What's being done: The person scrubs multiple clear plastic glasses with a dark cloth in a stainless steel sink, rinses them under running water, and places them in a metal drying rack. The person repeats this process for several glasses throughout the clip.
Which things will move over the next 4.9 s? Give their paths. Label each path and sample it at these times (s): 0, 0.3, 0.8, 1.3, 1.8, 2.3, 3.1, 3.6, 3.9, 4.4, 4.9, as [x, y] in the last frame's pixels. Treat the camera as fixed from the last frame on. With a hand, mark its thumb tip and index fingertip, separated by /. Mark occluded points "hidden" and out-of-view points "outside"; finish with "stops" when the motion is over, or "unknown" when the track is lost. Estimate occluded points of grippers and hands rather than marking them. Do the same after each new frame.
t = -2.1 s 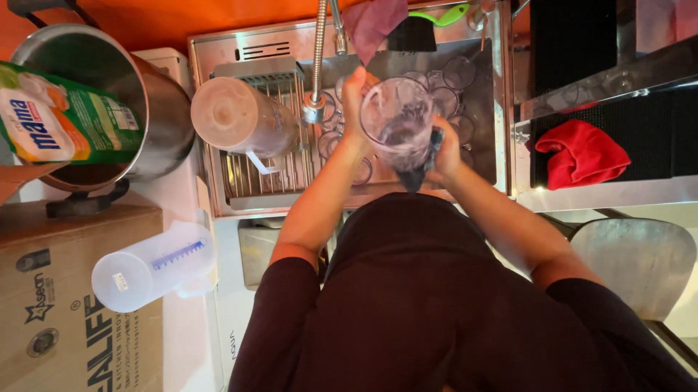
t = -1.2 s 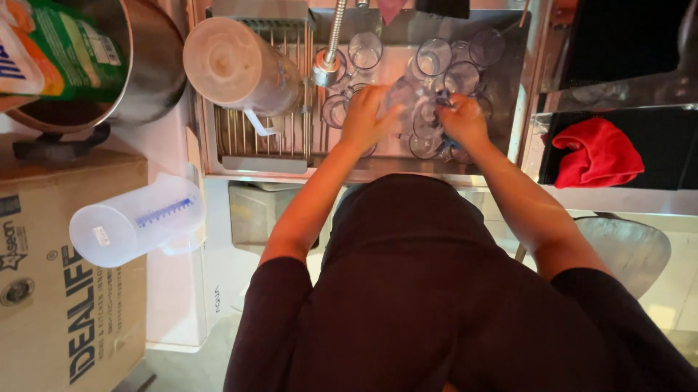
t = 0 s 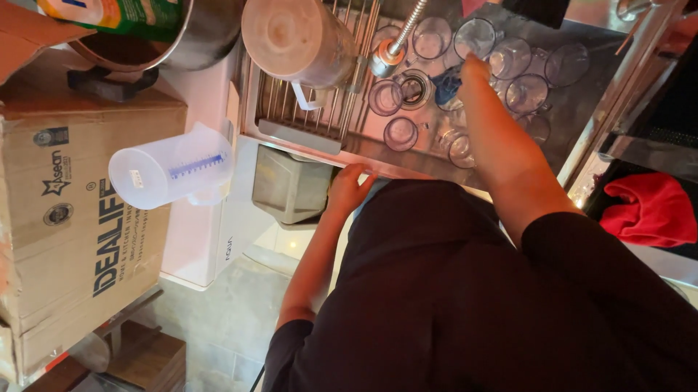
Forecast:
dark cloth: [448, 87] [465, 112] [521, 196] [521, 170] [524, 156] [549, 131] [521, 144] [549, 160] [583, 129] [545, 122] [595, 140]
clear plastic mug: [431, 38] [431, 38] [430, 47] [434, 72] [486, 146] [502, 147] [524, 129] [537, 124] [544, 128] [553, 105] [530, 142]
left hand: [375, 175]/[371, 170] [401, 137]/[398, 122] [426, 61]/[426, 62] [431, 76]/[427, 76] [451, 105]/[450, 110] [464, 108]/[459, 125] [488, 134]/[459, 150] [518, 142]/[485, 153] [518, 144]/[493, 154] [505, 121]/[495, 137] [514, 140]/[473, 126]
right hand: [460, 78]/[469, 61] [484, 86]/[482, 91] [529, 181]/[535, 183] [528, 157]/[531, 160] [534, 127]/[508, 130] [534, 146]/[538, 132] [527, 136]/[535, 127] [518, 168]/[542, 155] [573, 149]/[606, 125] [527, 146]/[547, 131] [602, 158]/[614, 113]

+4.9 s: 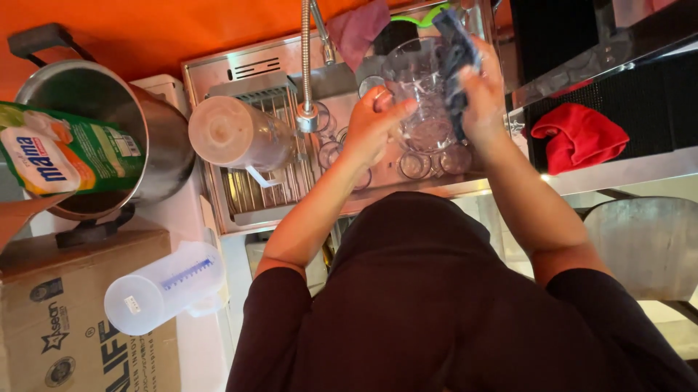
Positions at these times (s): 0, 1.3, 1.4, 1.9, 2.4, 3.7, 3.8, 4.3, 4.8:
dark cloth: [456, 68] [427, 99] [419, 108] [455, 136] [443, 123] [406, 122] hidden hidden hidden
clear plastic mug: [421, 96] [445, 135] [443, 139] [449, 137] [442, 151] [406, 122] [408, 116] [408, 117] [412, 110]
left hand: [412, 102]/[379, 110] [426, 157]/[395, 144] [423, 154]/[392, 141] [431, 164]/[397, 149] [431, 168]/[403, 151] [430, 161]/[413, 149] [433, 157]/[416, 148] [433, 160]/[416, 145] [430, 151]/[419, 146]
right hand: [467, 74]/[456, 46] [431, 104]/[430, 113] [429, 105]/[430, 111] [469, 134]/[449, 124] [440, 124]/[434, 109] [410, 153]/[403, 137] [413, 138]/[402, 114] [413, 133]/[401, 118] [409, 122]/[397, 102]

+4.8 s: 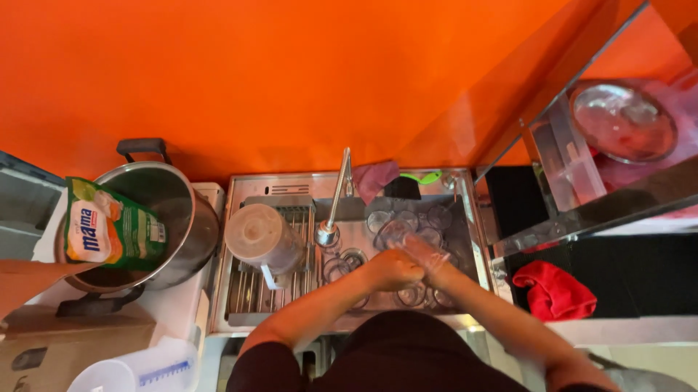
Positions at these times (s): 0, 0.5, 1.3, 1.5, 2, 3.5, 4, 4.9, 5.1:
dark cloth: hidden [431, 264] [436, 242] [438, 249] [463, 242] [458, 266] [481, 289] [459, 288] [452, 283]
clear plastic mug: [409, 245] [393, 248] [422, 215] [427, 214] [429, 240] [373, 245] [353, 228] [347, 224] [347, 224]
left hand: [423, 282]/[413, 277] [417, 274]/[400, 261] [424, 228]/[416, 241] [426, 226]/[416, 240] [421, 226]/[399, 226] [368, 253]/[364, 264] [354, 237]/[356, 248] [340, 240]/[338, 244] [330, 242]/[325, 238]
right hand: [407, 254]/[398, 236] [442, 270]/[421, 251] [453, 222]/[454, 210] [435, 246]/[451, 232] [448, 222]/[448, 205] [455, 257]/[463, 251] [478, 276]/[490, 272] [458, 278]/[467, 276] [447, 275]/[456, 275]

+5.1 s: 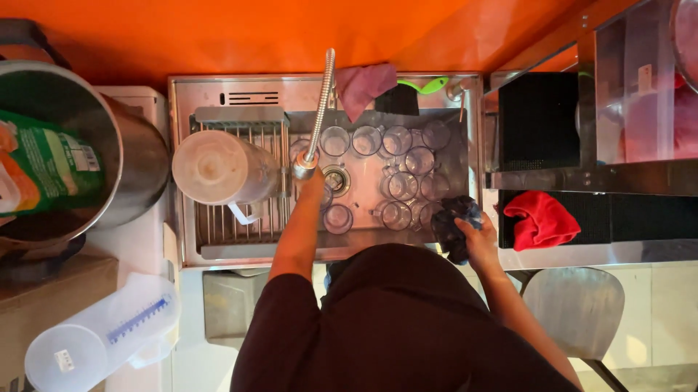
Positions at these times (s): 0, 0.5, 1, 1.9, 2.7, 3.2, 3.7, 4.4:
dark cloth: [456, 225] [458, 231] [453, 224] [442, 195] [419, 215] hidden hidden hidden
clear plastic mug: [302, 152] [306, 164] [339, 192] [410, 208] [396, 213] [393, 198] [407, 205] [418, 204]
left hand: [315, 163]/[310, 159] [319, 172]/[316, 176] [338, 211]/[334, 210] [389, 182]/[387, 199] [417, 242]/[398, 225] [418, 228]/[407, 227] [421, 240]/[402, 236] [428, 243]/[416, 244]
right hand: [452, 217]/[461, 216] [454, 223]/[462, 220] [449, 220]/[459, 213] [431, 199]/[439, 197] [431, 227]/[418, 226] [392, 184]/[386, 180] [420, 226]/[413, 218] [399, 219]/[394, 203]

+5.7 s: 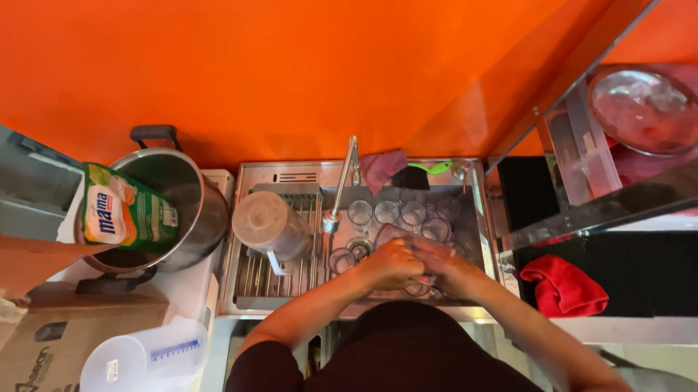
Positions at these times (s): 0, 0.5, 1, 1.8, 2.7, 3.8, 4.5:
dark cloth: hidden [439, 272] [425, 285] [430, 251] [437, 237] [442, 235] [445, 260]
clear plastic mug: [410, 244] [409, 246] [396, 261] [423, 218] [426, 192] [414, 256] [430, 209]
left hand: [429, 283]/[412, 277] [431, 281]/[419, 281] [424, 291]/[407, 288] [414, 221]/[412, 236] [397, 194]/[405, 210] [409, 213]/[408, 230] [412, 219]/[417, 237]
right hand: [428, 276]/[419, 266] [436, 267]/[424, 251] [398, 260]/[386, 257] [432, 242]/[440, 223] [444, 229]/[458, 211] [429, 244]/[425, 216] [444, 265]/[451, 246]

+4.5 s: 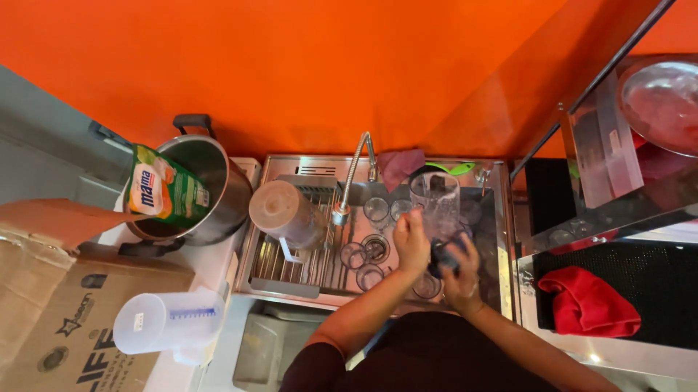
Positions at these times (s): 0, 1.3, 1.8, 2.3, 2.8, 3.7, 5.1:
dark cloth: [446, 256] [456, 270] [402, 247] [366, 239] [348, 233] [436, 268] [454, 264]
clear plastic mug: [435, 204] [424, 261] [378, 230] [355, 222] [349, 212] stops
clear plastic mug: [353, 256] [353, 256] [353, 256] [353, 256] [353, 256] [357, 255] [418, 259]
left hand: [414, 212]/[418, 230] [421, 267]/[413, 246] [350, 288]/[349, 282] [315, 301]/[315, 298] [300, 313]/[299, 311] [357, 266]/[360, 264] [413, 225]/[402, 234]
right hand: [446, 262]/[454, 243] [444, 269]/[452, 260] [399, 243]/[412, 239] [362, 224]/[372, 222] [352, 219]/[359, 217] [431, 264]/[440, 254] [440, 240]/[438, 247]

